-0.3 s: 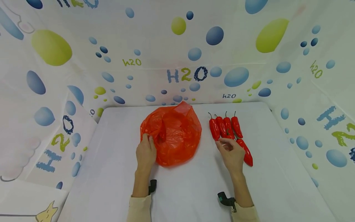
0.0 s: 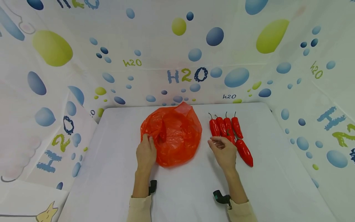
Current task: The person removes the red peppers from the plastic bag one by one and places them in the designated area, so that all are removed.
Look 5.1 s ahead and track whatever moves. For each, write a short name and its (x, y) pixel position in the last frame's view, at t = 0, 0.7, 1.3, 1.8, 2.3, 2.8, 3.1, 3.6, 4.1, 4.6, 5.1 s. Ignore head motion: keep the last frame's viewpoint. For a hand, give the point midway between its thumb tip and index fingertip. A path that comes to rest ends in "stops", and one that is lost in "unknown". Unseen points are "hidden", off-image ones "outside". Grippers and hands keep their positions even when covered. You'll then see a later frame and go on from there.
right hand: (206, 139) (191, 135) (179, 136) (169, 138) (162, 138) (160, 137) (160, 136) (162, 135) (163, 135) stops

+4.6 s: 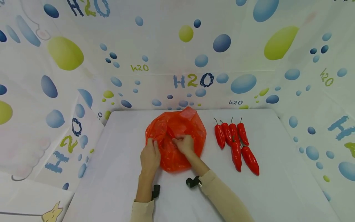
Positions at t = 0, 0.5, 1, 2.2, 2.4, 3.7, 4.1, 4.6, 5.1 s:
red pepper: (171, 133) (171, 133) (173, 132) (174, 132) (174, 131) (188, 135) (193, 137) (205, 140) (213, 143)
right hand: (170, 138) (170, 138) (169, 133) (172, 138) (174, 138) (188, 144) (194, 147) (202, 150) (210, 152)

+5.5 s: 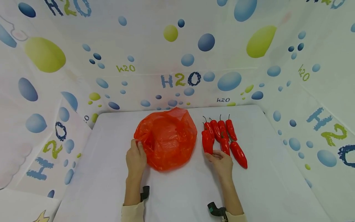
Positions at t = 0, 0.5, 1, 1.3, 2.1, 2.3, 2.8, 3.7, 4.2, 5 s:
red pepper: (207, 142) (214, 145) (218, 146) (220, 147) (219, 148) stops
right hand: (204, 152) (210, 155) (215, 156) (217, 156) (218, 158) (219, 157) (213, 149) (190, 139) (174, 140) (156, 143)

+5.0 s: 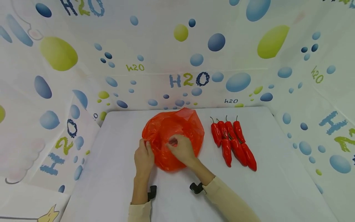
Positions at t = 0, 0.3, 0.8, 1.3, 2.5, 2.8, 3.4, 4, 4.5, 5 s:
red pepper: hidden hidden hidden hidden (160, 139) (162, 138) (166, 137) (171, 138) (178, 140) (190, 143)
right hand: (163, 143) (158, 146) (153, 147) (154, 146) (157, 148) (158, 148) (163, 146) (169, 148) (176, 150) (187, 153)

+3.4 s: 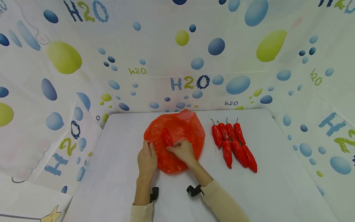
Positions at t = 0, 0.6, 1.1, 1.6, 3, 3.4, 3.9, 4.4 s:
red pepper: (167, 138) (172, 140) (179, 141) (190, 144) (216, 151) (221, 154) stops
right hand: (165, 147) (171, 149) (177, 151) (188, 154) (211, 161) (216, 164) (219, 165) (221, 164)

